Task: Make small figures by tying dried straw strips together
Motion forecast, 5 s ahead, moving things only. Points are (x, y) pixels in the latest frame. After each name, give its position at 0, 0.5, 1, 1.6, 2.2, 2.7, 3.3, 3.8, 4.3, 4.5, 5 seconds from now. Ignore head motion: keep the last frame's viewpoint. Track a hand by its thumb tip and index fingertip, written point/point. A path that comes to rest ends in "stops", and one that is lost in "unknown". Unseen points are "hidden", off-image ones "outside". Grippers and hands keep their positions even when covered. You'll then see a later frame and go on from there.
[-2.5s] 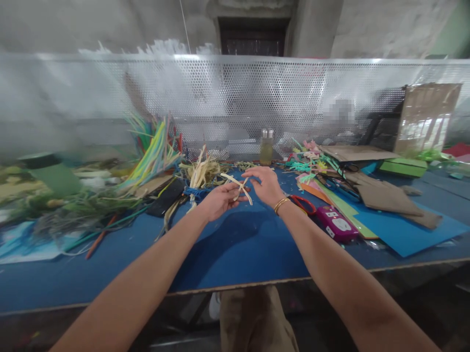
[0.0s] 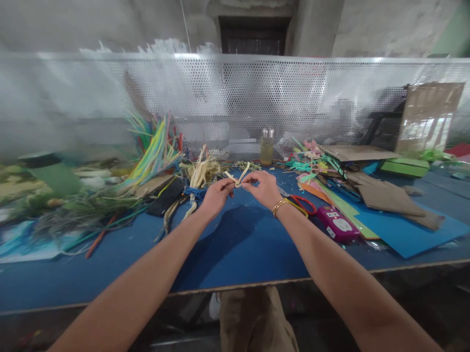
left hand: (237, 185)/(240, 186) (240, 187)/(235, 184) (243, 190)/(240, 183) (242, 190)/(239, 183) (240, 186)/(236, 186) (239, 186)/(235, 186) (239, 186)/(235, 184) (239, 186)/(240, 183) (245, 192)/(238, 183) (244, 192)/(239, 184) (240, 192)/(237, 183)

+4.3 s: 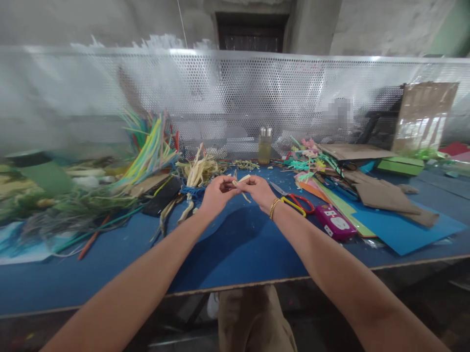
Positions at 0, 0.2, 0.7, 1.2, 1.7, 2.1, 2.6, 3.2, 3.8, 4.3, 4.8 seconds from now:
left hand: (243, 191)/(236, 182) (242, 191)/(236, 183) (237, 191)/(235, 182) (238, 191)/(235, 181) (236, 195)/(238, 188) (235, 192)/(236, 184) (238, 185)/(237, 184) (239, 185)/(236, 183) (236, 183)/(231, 182) (238, 184)/(237, 182) (241, 189)/(240, 183)

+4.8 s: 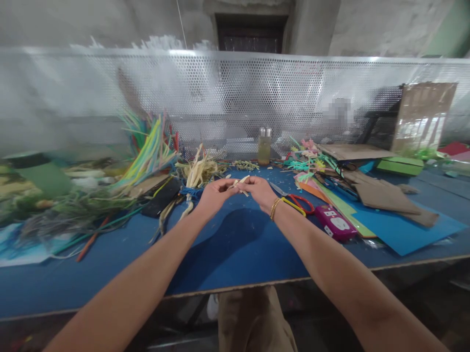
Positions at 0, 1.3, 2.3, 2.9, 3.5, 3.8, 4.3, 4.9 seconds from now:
knotted dried straw strip figure: (239, 184) (238, 183) (228, 184) (230, 184) (231, 185) (234, 185) stops
left hand: (240, 190)/(240, 183) (238, 186)/(238, 181) (232, 191)/(227, 186) (237, 189)/(232, 190) (237, 188)/(233, 190) (238, 189)/(233, 190) (237, 189)/(232, 189) (237, 188)/(235, 186)
right hand: (235, 184)/(242, 189) (235, 184)/(238, 188) (231, 190)/(229, 192) (235, 184)/(233, 187) (236, 188)/(236, 190) stops

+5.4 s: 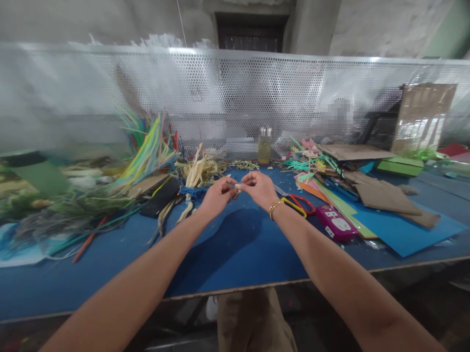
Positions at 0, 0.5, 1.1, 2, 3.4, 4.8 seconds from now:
left hand: (240, 191)/(237, 187) (239, 188)/(236, 183) (236, 183)/(233, 189) (237, 186)/(235, 194) (237, 188)/(234, 196) (233, 180)/(231, 186)

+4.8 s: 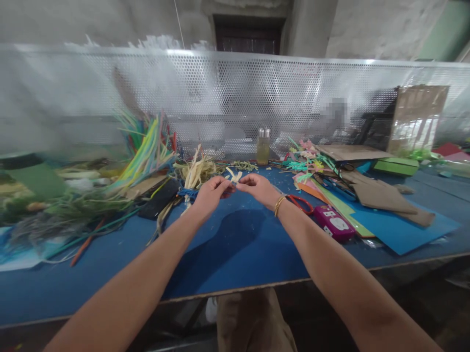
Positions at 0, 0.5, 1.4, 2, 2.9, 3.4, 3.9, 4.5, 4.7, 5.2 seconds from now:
knotted dried straw strip figure: (235, 180) (232, 184) (232, 186) (235, 187) (236, 192) (239, 189) (237, 189) (236, 192) (237, 192) (240, 187)
left hand: (232, 181)/(230, 187) (240, 192)/(236, 181) (238, 191)/(234, 190) (239, 193)/(238, 188) (243, 195)/(237, 197) (236, 187)/(241, 185) (241, 190)/(240, 187) (243, 191)/(240, 193) (244, 193)/(239, 194) (239, 188)/(240, 185)
right hand: (236, 186)/(240, 184) (237, 194)/(240, 190) (240, 192)/(243, 192) (242, 185)/(239, 182) (238, 186)/(240, 190) (243, 181)/(245, 184) (240, 182)/(241, 185) (237, 185)/(240, 189) (239, 182)/(241, 187) (243, 177)/(246, 181)

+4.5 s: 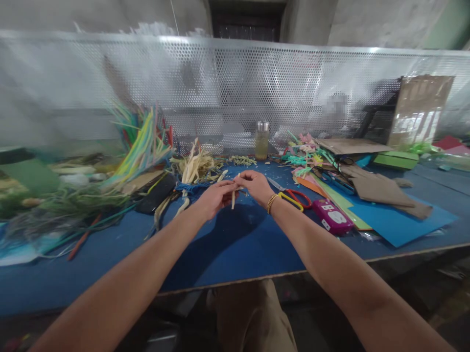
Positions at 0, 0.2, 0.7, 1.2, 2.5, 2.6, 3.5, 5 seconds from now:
left hand: (241, 185)/(238, 187) (242, 187)/(237, 188) (236, 182)/(238, 179) (237, 183)/(232, 178) (237, 181)/(236, 184) (238, 182)/(236, 185) (242, 188)/(241, 186) (236, 181)/(237, 181)
right hand: (234, 179)/(237, 183) (237, 176)/(239, 181) (241, 171)/(244, 175) (238, 175)/(245, 176) (235, 178)/(237, 181) (236, 179)/(237, 182) (237, 174)/(239, 181) (243, 170)/(246, 172)

